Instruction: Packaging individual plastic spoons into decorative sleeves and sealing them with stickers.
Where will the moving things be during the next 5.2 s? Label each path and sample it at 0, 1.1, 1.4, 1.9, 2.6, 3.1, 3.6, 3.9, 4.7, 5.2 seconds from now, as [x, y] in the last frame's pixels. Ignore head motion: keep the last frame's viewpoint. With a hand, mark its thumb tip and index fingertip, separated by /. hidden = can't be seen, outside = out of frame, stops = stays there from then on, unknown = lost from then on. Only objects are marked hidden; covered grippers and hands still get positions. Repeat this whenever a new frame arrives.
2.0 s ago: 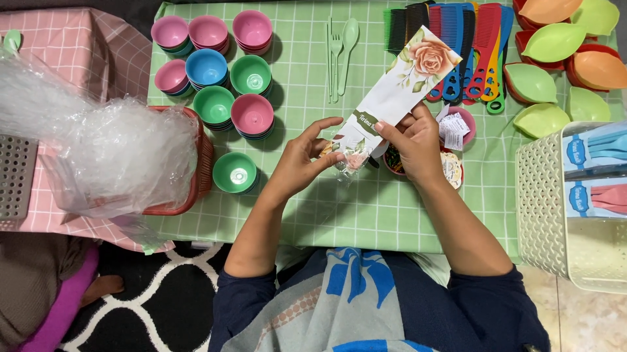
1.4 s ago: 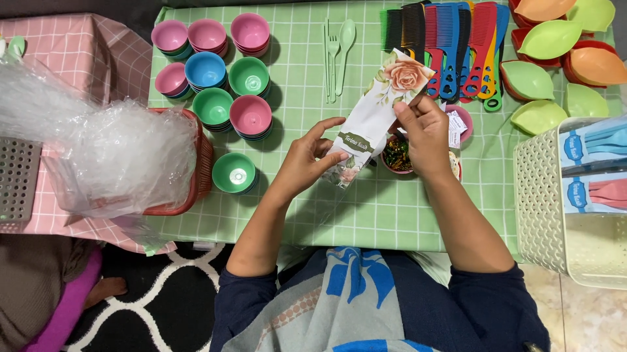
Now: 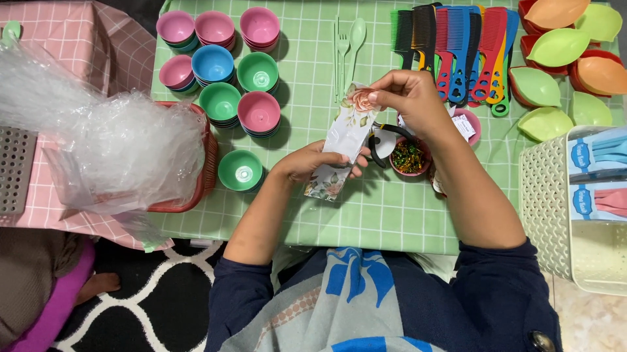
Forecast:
floral card sleeve in clear plastic wrapper: [342, 143] [325, 123] [322, 122] [322, 121] [324, 125] [323, 129] stops
light green plastic spoon: [354, 54] [361, 48] [364, 26] [336, 77] [333, 95] [331, 107] [326, 122] [324, 133] [321, 141] [321, 141]
light green plastic fork: [342, 65] [342, 65] [342, 65] [342, 65] [342, 65] [342, 65] [342, 65] [342, 65] [355, 69] [362, 71]
left hand: [348, 160]/[367, 153] [303, 101]/[347, 119] [301, 100]/[345, 117] [302, 99]/[347, 117] [306, 100]/[347, 120] [306, 100]/[348, 121] [301, 99]/[345, 118] [296, 99]/[343, 116] [301, 101]/[339, 117] [302, 102]/[340, 118]
right hand: [367, 95]/[368, 92] [371, 16]/[367, 8] outside [342, 34]/[341, 29] [333, 54]/[334, 56] [329, 63]/[331, 66] [328, 80]/[325, 82] [331, 93]/[327, 94] [347, 43]/[349, 46] [360, 43]/[371, 25]

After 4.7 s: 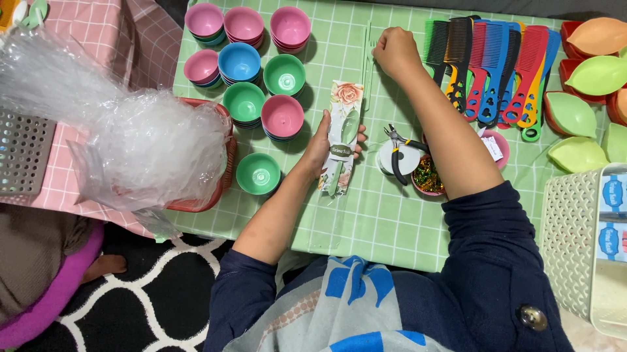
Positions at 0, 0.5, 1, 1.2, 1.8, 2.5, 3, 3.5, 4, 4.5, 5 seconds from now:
light green plastic fork: [384, 73] [390, 80] [389, 82] [393, 81] [360, 92] [349, 120] [347, 134] [337, 150] [335, 149] [337, 149] [339, 152]
right hand: [378, 51]/[380, 55] [392, 52]/[405, 35] [382, 59]/[401, 51] [392, 43]/[397, 29] [379, 51]/[370, 46] [360, 74]/[350, 74] [360, 89]/[351, 90] [345, 104]/[338, 108] [344, 106]/[335, 101] [352, 117]/[338, 103] [350, 112]/[337, 106]

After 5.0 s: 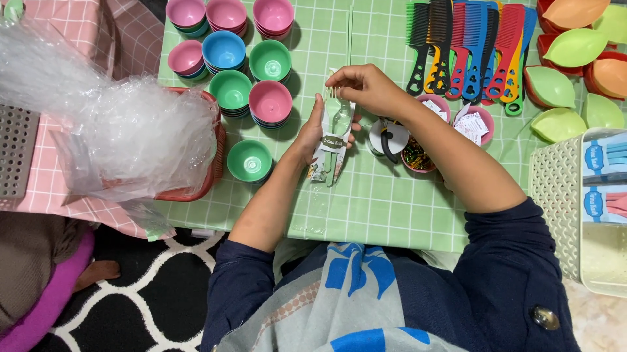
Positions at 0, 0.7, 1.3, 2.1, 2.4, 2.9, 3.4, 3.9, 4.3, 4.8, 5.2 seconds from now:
floral card sleeve in clear plastic wrapper: [333, 127] [332, 126] [331, 136] [331, 141] [330, 142] [329, 143] [327, 143] [332, 148] stops
light green plastic spoon: [335, 143] [334, 140] [334, 150] [333, 152] [331, 152] [331, 152] [329, 153] [333, 159] stops
light green plastic fork: [330, 131] [330, 135] [329, 146] [329, 147] [329, 148] [329, 148] [326, 150] [330, 156] stops
pair of light green chopsticks: [350, 41] [350, 41] [350, 41] [349, 53] [369, 60] [384, 36] [394, 36] [356, 81] [345, 95] [342, 104] [340, 110]
left hand: [319, 93]/[360, 118] [317, 90]/[354, 115] [321, 94]/[359, 118] [316, 92]/[355, 112] [317, 93]/[355, 113] [315, 94]/[352, 112] [312, 93]/[354, 112] [323, 98]/[364, 125] stops
right hand: [339, 92]/[326, 87] [347, 101]/[333, 100] [353, 84]/[338, 79] [360, 22]/[359, 16] [355, 27]/[360, 14] [390, 10]/outside [414, 10]/outside [374, 48]/[374, 22] [356, 64]/[350, 40] [351, 74]/[343, 53] [352, 77]/[344, 62]

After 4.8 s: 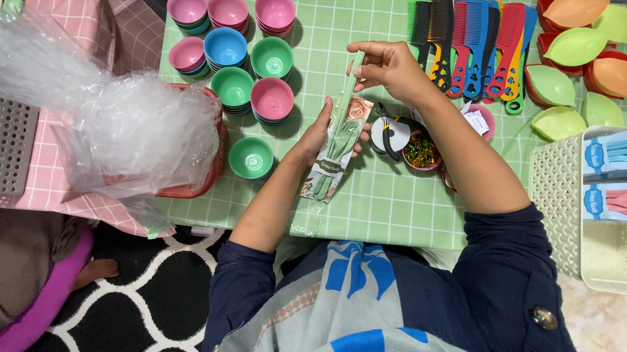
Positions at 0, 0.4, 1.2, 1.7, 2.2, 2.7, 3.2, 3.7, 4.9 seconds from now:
floral card sleeve in clear plastic wrapper: [336, 149] [336, 150] [335, 149] [332, 151] [329, 154] [337, 135] [346, 121] stops
light green plastic spoon: [335, 159] [335, 161] [335, 160] [333, 162] [330, 165] [338, 145] [345, 133] stops
light green plastic fork: [333, 156] [333, 158] [333, 157] [330, 159] [327, 162] [335, 143] [344, 131] stops
pair of light green chopsticks: [345, 100] [343, 106] [339, 114] [336, 118] [334, 123] [346, 104] [357, 87] [355, 92] [355, 93]
left hand: [330, 96]/[370, 128] [329, 96]/[368, 126] [327, 94]/[366, 124] [321, 92]/[364, 112] [320, 92]/[360, 114] [326, 92]/[363, 108] [343, 105]/[362, 117] [343, 108]/[361, 118] [349, 111]/[362, 122]
right hand: [354, 71]/[346, 50] [354, 74]/[347, 59] [350, 74]/[346, 65] [346, 80]/[342, 75] [344, 87]/[340, 80] [361, 64]/[358, 58] [376, 49]/[370, 42] [371, 55]/[367, 50] [366, 50]/[360, 39]

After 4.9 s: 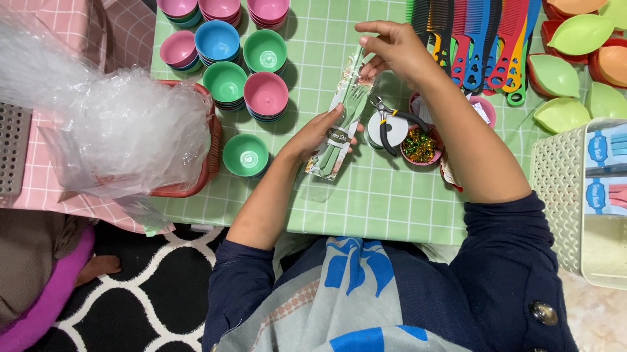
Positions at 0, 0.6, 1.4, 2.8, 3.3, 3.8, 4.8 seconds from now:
floral card sleeve in clear plastic wrapper: [342, 119] [361, 82] [362, 82] [377, 163] [391, 184] [399, 196] [406, 216]
light green plastic spoon: [341, 132] [360, 94] [361, 96] [378, 167] [391, 184] [398, 196] [407, 222]
light green plastic fork: [340, 128] [358, 91] [359, 92] [375, 165] [388, 182] [395, 193] [404, 220]
pair of light green chopsticks: [350, 88] [376, 49] [375, 44] [376, 150] [391, 179] [398, 196] [398, 212]
left hand: [344, 107]/[358, 118] [338, 110]/[348, 102] [335, 107]/[345, 98] [368, 184]/[371, 162] [381, 203]/[383, 181] [384, 217]/[388, 194] [371, 214]/[374, 185]
right hand: [361, 43]/[355, 32] [400, 6]/outside [398, 8]/outside [393, 127]/[400, 103] [417, 150]/[414, 149] [427, 169]/[433, 172] [434, 200]/[438, 205]

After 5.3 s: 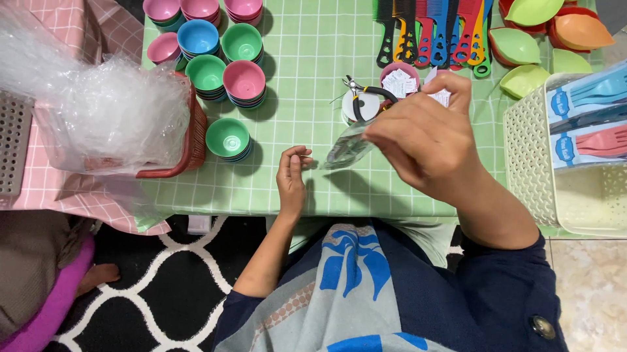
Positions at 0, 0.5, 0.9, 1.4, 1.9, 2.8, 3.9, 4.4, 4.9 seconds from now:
floral card sleeve in clear plastic wrapper: [349, 147] [345, 166] [341, 173] [343, 159] [350, 147] [363, 134] [341, 118] [321, 142] [324, 141]
left hand: [294, 157]/[304, 150] [293, 159]/[305, 155] [299, 161]/[304, 157] [321, 159]/[317, 132] [338, 126]/[336, 123] [343, 120]/[332, 114] [322, 124]/[328, 123] [321, 188]/[321, 187] [320, 188]/[321, 186]
right hand: [369, 123]/[374, 130] [356, 135]/[356, 142] [364, 144]/[355, 138] [365, 134]/[359, 128] [376, 123]/[393, 110] [391, 113]/[410, 107] [352, 119]/[350, 118] [342, 175]/[349, 178] [342, 176]/[346, 178]

